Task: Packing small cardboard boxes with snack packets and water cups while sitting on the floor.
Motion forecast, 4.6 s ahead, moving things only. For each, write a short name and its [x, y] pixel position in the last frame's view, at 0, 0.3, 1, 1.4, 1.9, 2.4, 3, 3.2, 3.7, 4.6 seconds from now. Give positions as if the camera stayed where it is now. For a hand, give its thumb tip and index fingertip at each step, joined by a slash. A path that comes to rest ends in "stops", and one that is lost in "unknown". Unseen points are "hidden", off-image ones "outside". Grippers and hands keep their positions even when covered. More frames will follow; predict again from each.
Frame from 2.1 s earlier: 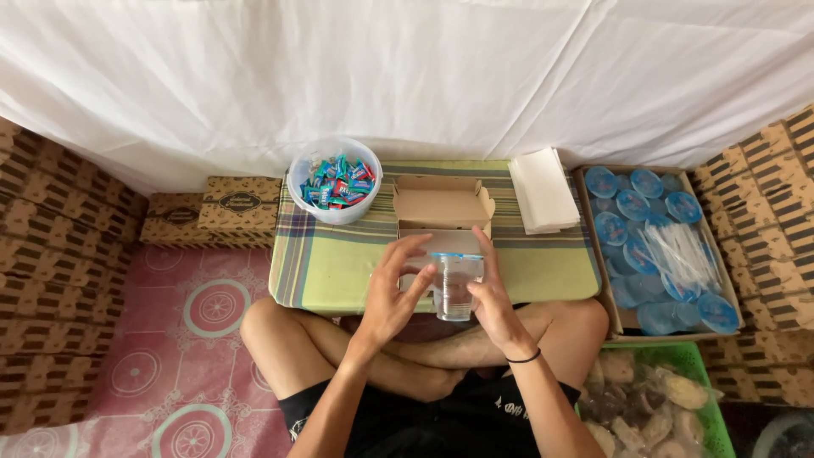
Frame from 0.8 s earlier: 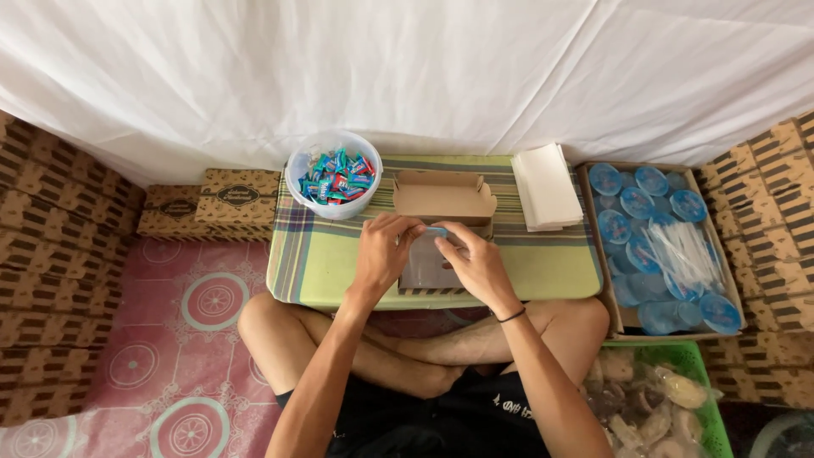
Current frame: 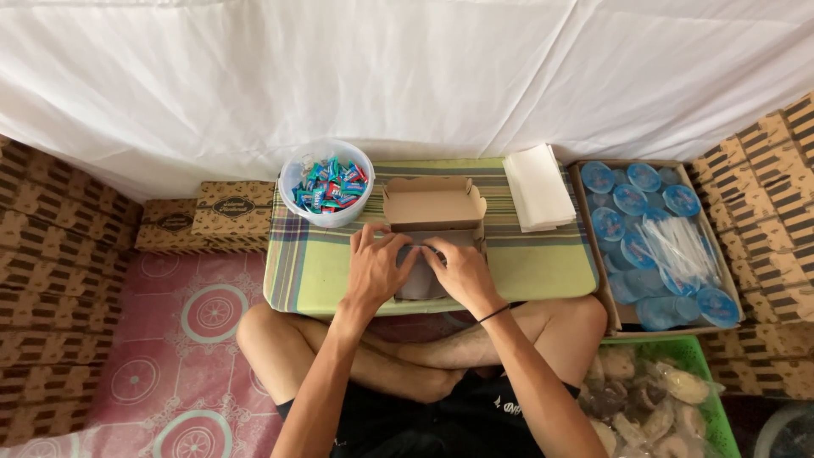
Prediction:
wrapped white straw: hidden hidden hidden [654, 260] [592, 236] [427, 286] [428, 266] [439, 232] [437, 238] hidden
left hand: [416, 247]/[409, 245] [415, 251]/[411, 246] [416, 321]/[389, 257] [404, 307]/[395, 258] [409, 313]/[393, 259] [410, 293]/[409, 276] [400, 269]/[403, 275] [376, 256]/[380, 249] [378, 262]/[379, 255] [373, 276]/[380, 261]
right hand: [426, 251]/[425, 244] [470, 246]/[463, 236] [681, 282]/[675, 270] [676, 279]/[677, 276] [596, 256]/[600, 253] [454, 287]/[450, 284] [462, 268]/[454, 262] [473, 240]/[467, 231] [453, 238]/[450, 237] [524, 272]/[522, 254]

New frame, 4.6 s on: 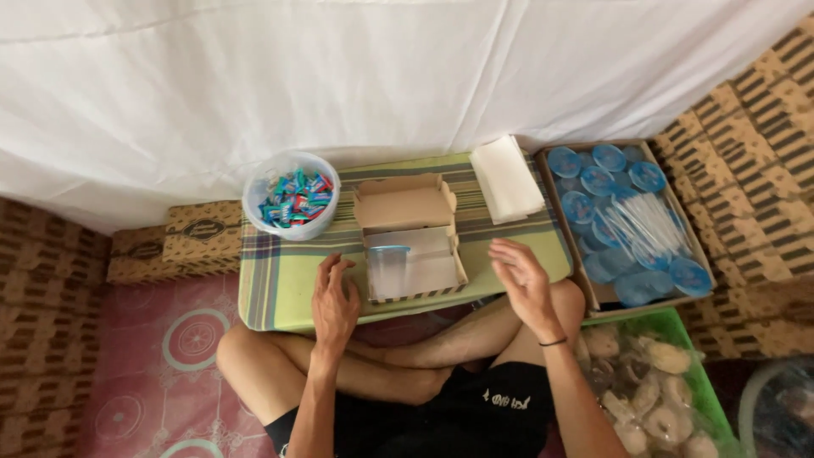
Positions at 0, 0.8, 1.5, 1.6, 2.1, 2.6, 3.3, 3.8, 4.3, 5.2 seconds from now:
Susu Vanila bun packet: hidden hidden hidden hidden [804, 429] [806, 422] [473, 318] [402, 336] [416, 335] [416, 336]
left hand: [348, 282]/[353, 266] [356, 276]/[359, 266] [353, 280]/[356, 273] [351, 279]/[354, 273] [352, 280]/[355, 271] [348, 274]/[355, 269] [334, 297]/[327, 291] [379, 331]/[377, 305] [387, 314]/[386, 309] [395, 315]/[397, 308]
right hand: [495, 262]/[491, 245] [762, 446]/[789, 449] [781, 408]/outside [776, 407]/outside [765, 410]/[795, 412] [768, 410]/outside [473, 329]/[467, 315] [427, 317]/[436, 284] [427, 344]/[437, 301] [453, 310]/[449, 297]

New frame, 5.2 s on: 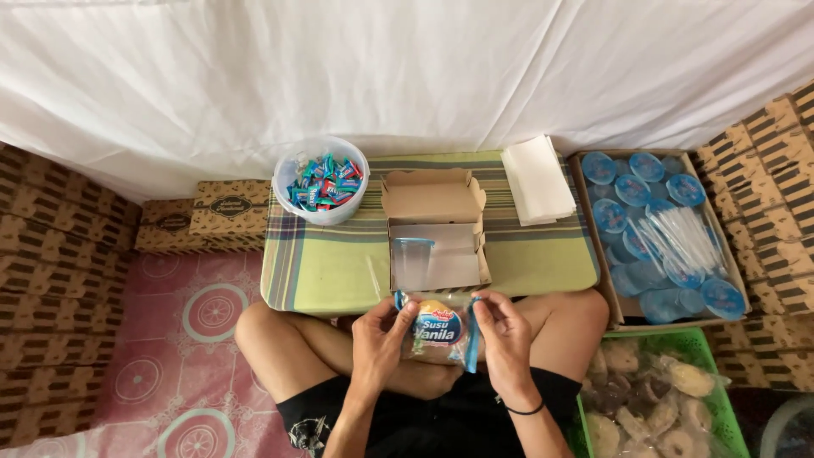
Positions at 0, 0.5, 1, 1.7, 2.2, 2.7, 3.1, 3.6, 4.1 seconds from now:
Susu Vanila bun packet: [436, 331] [447, 333] [449, 331] [450, 330] [447, 303] [442, 311] [438, 325] [446, 324] [461, 325]
left hand: [417, 308]/[418, 301] [418, 298]/[424, 298] [417, 300]/[427, 300] [433, 303]/[430, 305] [439, 329]/[434, 298] [419, 322]/[424, 316] [411, 305]/[418, 304] [410, 294]/[417, 293] [420, 314]/[422, 310]
right hand: [475, 308]/[472, 295] [482, 308]/[473, 296] [474, 303]/[468, 294] [480, 300]/[472, 295] [472, 308]/[468, 297] [467, 328]/[465, 305] [465, 339]/[465, 301] [485, 295]/[481, 291] [483, 302]/[478, 293]

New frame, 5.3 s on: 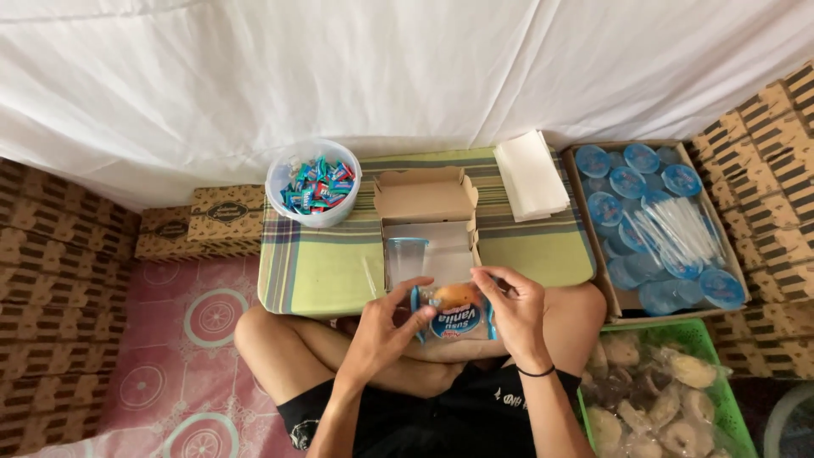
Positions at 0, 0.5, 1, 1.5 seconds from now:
Susu Vanila bun packet: [454, 313] [448, 310] [440, 283] [448, 287]
left hand: [436, 313]/[432, 282] [412, 277]/[422, 283] [427, 294]/[416, 267] [436, 306]/[425, 266]
right hand: [474, 280]/[473, 269] [477, 268]/[480, 262] [489, 275]/[489, 258] [469, 288]/[471, 271]

